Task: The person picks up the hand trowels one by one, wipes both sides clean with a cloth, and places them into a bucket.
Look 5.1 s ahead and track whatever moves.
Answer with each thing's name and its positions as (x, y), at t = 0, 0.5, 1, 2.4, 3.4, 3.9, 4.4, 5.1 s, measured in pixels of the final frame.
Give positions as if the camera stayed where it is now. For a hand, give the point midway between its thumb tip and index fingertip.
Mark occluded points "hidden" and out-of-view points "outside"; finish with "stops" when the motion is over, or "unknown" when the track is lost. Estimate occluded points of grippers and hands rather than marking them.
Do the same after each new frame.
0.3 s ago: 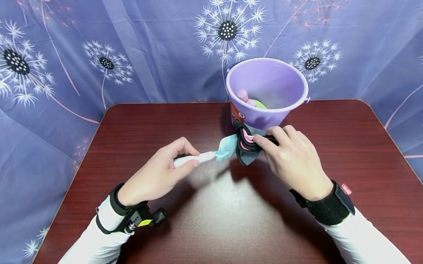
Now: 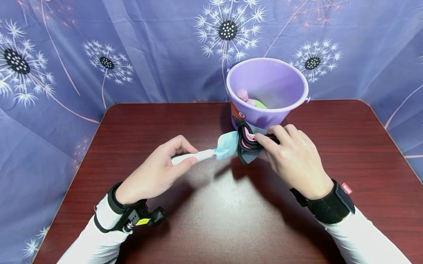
light blue hand trowel with white handle: (210, 153) (213, 154) (216, 156) (210, 149) (201, 148) (200, 150) (201, 152) (211, 158)
folded gray and pink cloth with black trim: (251, 142) (246, 147) (243, 150) (235, 159) (246, 150) (247, 149) (247, 148) (241, 151)
left hand: (198, 158) (202, 159) (206, 162) (197, 152) (185, 150) (184, 151) (187, 156) (201, 161)
right hand: (258, 141) (256, 145) (255, 148) (249, 155) (258, 144) (259, 143) (258, 144) (252, 149)

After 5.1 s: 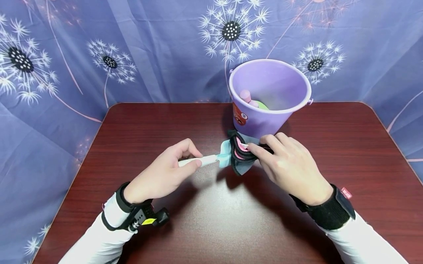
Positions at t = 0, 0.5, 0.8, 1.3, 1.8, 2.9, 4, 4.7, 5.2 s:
light blue hand trowel with white handle: (213, 158) (217, 157) (218, 156) (217, 152) (207, 150) (196, 123) (233, 74) (249, 82) (248, 92)
folded gray and pink cloth with black trim: (244, 152) (240, 153) (238, 154) (239, 155) (247, 148) (251, 145) (248, 155) stops
left hand: (203, 161) (207, 163) (208, 162) (207, 163) (198, 161) (180, 133) (221, 76) (248, 78) (249, 87)
right hand: (254, 150) (251, 152) (250, 153) (251, 151) (257, 146) (262, 146) (261, 153) stops

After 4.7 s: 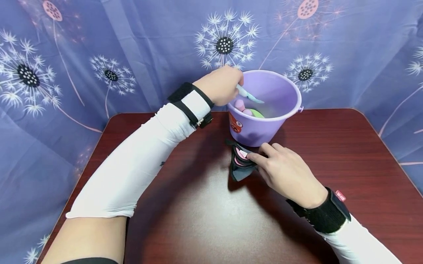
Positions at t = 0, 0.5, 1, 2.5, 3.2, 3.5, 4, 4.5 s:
light blue hand trowel with white handle: (242, 92) (242, 100) (242, 102) hidden hidden hidden hidden hidden
folded gray and pink cloth with black trim: (243, 161) (243, 161) (242, 161) (241, 161) (234, 153) (226, 149) (221, 148) (219, 152)
left hand: (241, 87) (242, 96) (244, 101) (229, 87) (198, 111) (187, 126) (178, 147) (177, 152)
right hand: (256, 160) (255, 160) (255, 160) (254, 160) (246, 155) (239, 150) (235, 148) (231, 160)

